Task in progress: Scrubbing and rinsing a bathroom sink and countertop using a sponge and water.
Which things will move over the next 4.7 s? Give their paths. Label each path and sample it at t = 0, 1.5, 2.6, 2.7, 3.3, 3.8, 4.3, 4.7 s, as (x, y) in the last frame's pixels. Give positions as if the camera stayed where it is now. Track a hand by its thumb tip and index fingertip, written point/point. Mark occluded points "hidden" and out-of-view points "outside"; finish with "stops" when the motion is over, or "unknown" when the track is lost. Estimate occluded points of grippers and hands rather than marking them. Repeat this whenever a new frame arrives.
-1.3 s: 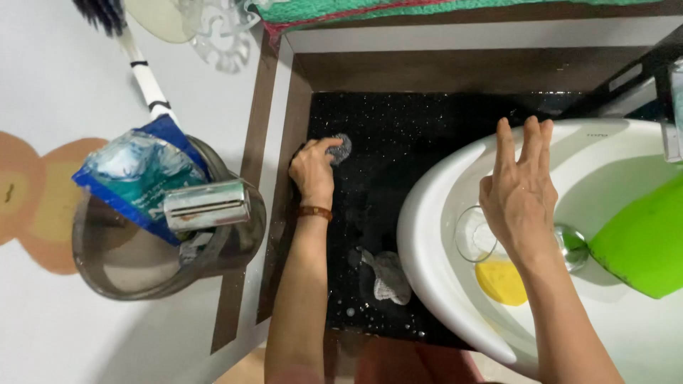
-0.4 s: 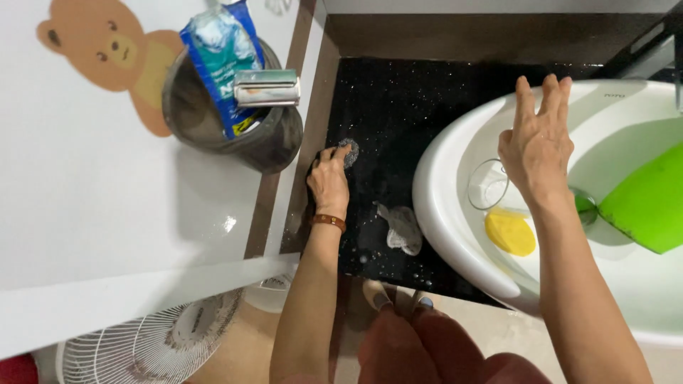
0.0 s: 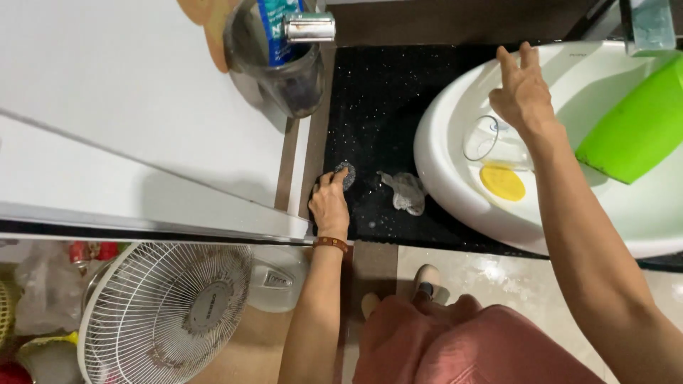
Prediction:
steel wool scrubber: (344, 175) (354, 188) (354, 188) (353, 188) (351, 186) (337, 190) (336, 205) (336, 205)
small grey cleaning cloth: (406, 192) (430, 179) (425, 178) (428, 198) (444, 188) (472, 208) (532, 250) (555, 272)
left hand: (333, 188)/(344, 168) (349, 219)/(350, 183) (348, 219)/(351, 181) (348, 222)/(351, 181) (345, 217)/(352, 180) (353, 221)/(361, 181) (475, 224)/(497, 196) (482, 222)/(494, 209)
right hand: (503, 94)/(504, 46) (428, 213)/(421, 190) (428, 213)/(418, 186) (438, 234)/(429, 206) (447, 227)/(435, 196) (464, 250)/(463, 220) (506, 268)/(526, 254) (536, 275)/(575, 274)

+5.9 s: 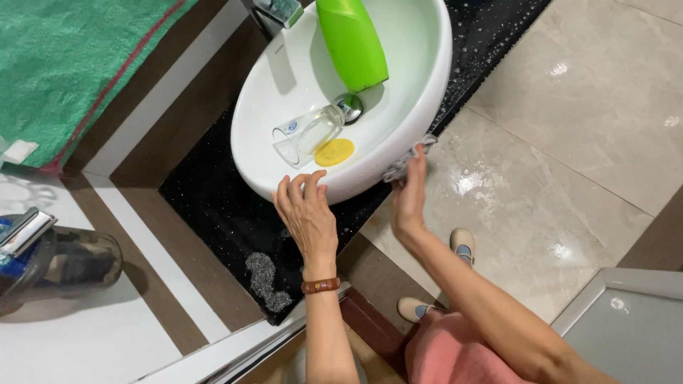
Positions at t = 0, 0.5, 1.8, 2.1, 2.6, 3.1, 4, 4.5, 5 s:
small grey cleaning cloth: (410, 159) (435, 100) (446, 106) (469, 37) (446, 10) outside outside outside outside
left hand: (325, 186)/(321, 174) (326, 187)/(322, 173) (417, 124)/(404, 103) (437, 101)/(422, 87) (441, 65)/(420, 53) (441, 32)/(417, 27) (417, 1)/(385, 23) outside/(382, 2) outside
right hand: (413, 159)/(418, 145) (410, 129)/(430, 103) (437, 110)/(442, 95) (467, 47)/(460, 40) (458, 19)/(437, 21) outside outside/(400, 3) outside/(383, 2) outside/(366, 5)

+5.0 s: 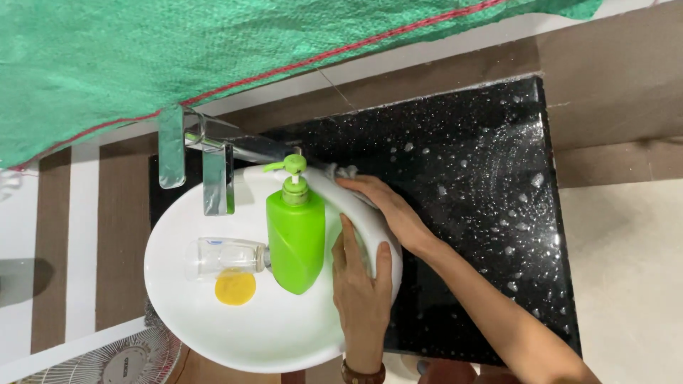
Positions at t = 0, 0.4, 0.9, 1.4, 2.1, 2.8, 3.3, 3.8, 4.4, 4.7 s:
small grey cleaning cloth: (341, 173) (340, 169) (356, 183) (388, 288) (207, 368) (125, 301) (144, 201) (200, 171) (240, 156) (244, 135)
left hand: (383, 243)/(340, 215) (386, 244)/(343, 215) (382, 248)/(337, 219) (346, 260)/(307, 233) outside/(167, 380) (120, 313)/(119, 290) (132, 217)/(148, 195) (184, 186)/(208, 173) (222, 164)/(248, 158) (233, 153)/(251, 144)
right hand: (365, 191)/(343, 181) (362, 188)/(341, 178) (346, 163)/(330, 177) (387, 266)/(376, 245) (207, 381)/(210, 342) (124, 352)/(93, 321) (154, 266)/(144, 237) (185, 232)/(184, 203) (196, 226)/(197, 195) (191, 230)/(186, 202)

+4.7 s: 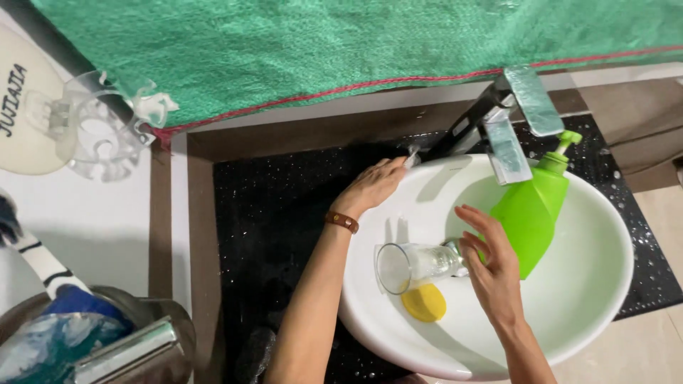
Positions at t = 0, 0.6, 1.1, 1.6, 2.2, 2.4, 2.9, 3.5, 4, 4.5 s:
small grey cleaning cloth: (411, 158) (455, 202) (582, 207) (545, 135) (523, 136) (513, 104) (544, 117) (500, 141) (480, 150) (520, 126)
green pump bottle: (528, 219) (534, 247) (548, 262) stops
left hand: (401, 175)/(403, 169) (435, 205)/(455, 181) (584, 224)/(599, 174) (499, 143)/(487, 121) (504, 145)/(494, 122) (506, 149)/(493, 125) (500, 153)/(490, 132) (520, 152)/(492, 131) (506, 148)/(475, 128) (491, 167)/(482, 138)
right hand: (464, 245)/(464, 211) (499, 235)/(499, 214) (581, 212)/(546, 176) (553, 137)/(566, 110) (538, 146)/(529, 122) (517, 114)/(513, 90) (545, 120)/(534, 105) (515, 125)/(496, 123) (500, 135)/(481, 133) (520, 131)/(512, 118)

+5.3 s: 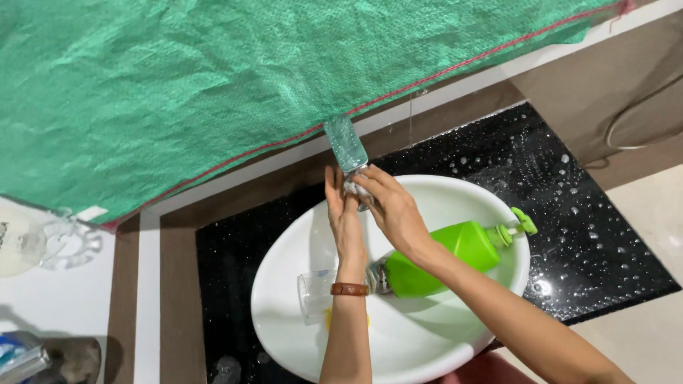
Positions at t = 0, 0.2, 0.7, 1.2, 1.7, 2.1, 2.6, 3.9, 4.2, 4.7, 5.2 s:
small grey cleaning cloth: (355, 188) (351, 176) (327, 191) (314, 205) (327, 156) (332, 142) (318, 147) (337, 162) (338, 157) (340, 154) (347, 188)
chrome faucet lever: (346, 144) (346, 144) (346, 144) (346, 144) (332, 129) (335, 128) (334, 126) (333, 131) (331, 130) (333, 130) (345, 136)
left hand: (350, 190)/(327, 171) (349, 200)/(326, 177) (333, 211)/(329, 193) (313, 206)/(307, 191) (314, 157)/(312, 148) (316, 144)/(319, 127) (325, 147)/(311, 140) (335, 167)/(335, 154) (332, 156)/(325, 145) (337, 161)/(337, 156) (353, 212)/(352, 192)
right hand: (361, 195)/(355, 174) (352, 188)/(342, 170) (338, 199)/(324, 188) (335, 227)/(312, 197) (334, 147)/(339, 112) (349, 146)/(337, 114) (346, 144)/(334, 113) (349, 147)/(333, 116) (351, 148)/(335, 116) (349, 147)/(336, 116) (377, 165)/(368, 142)

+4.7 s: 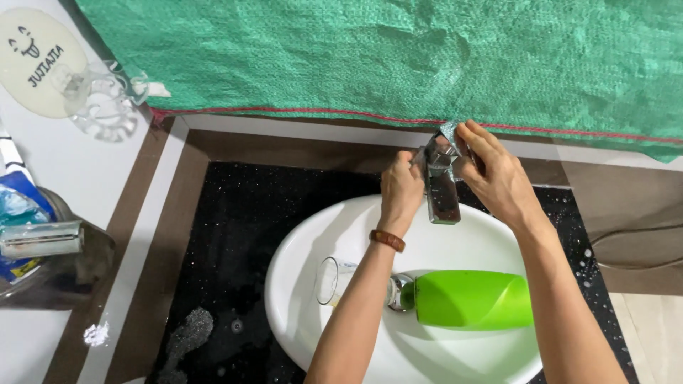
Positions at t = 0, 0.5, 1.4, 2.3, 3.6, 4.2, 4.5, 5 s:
small grey cleaning cloth: (417, 161) (445, 200) (446, 203) (459, 206) (458, 149) (463, 148) (447, 178) (455, 188)
chrome faucet lever: (456, 137) (484, 150) (470, 148) (467, 141) (436, 153) (434, 152) (438, 154) (446, 151)
left hand: (412, 166)/(412, 161) (440, 225)/(448, 206) (424, 208)/(426, 182) (496, 183)/(509, 145) (454, 182)/(442, 169) (448, 179)/(426, 170) (451, 179)/(423, 162) (434, 211)/(426, 175)
right hand: (463, 161)/(463, 125) (498, 193)/(499, 167) (447, 219)/(451, 198) (443, 206)/(448, 195) (462, 154)/(464, 138) (465, 148)/(469, 139) (446, 185)/(452, 184) (447, 210)/(438, 190)

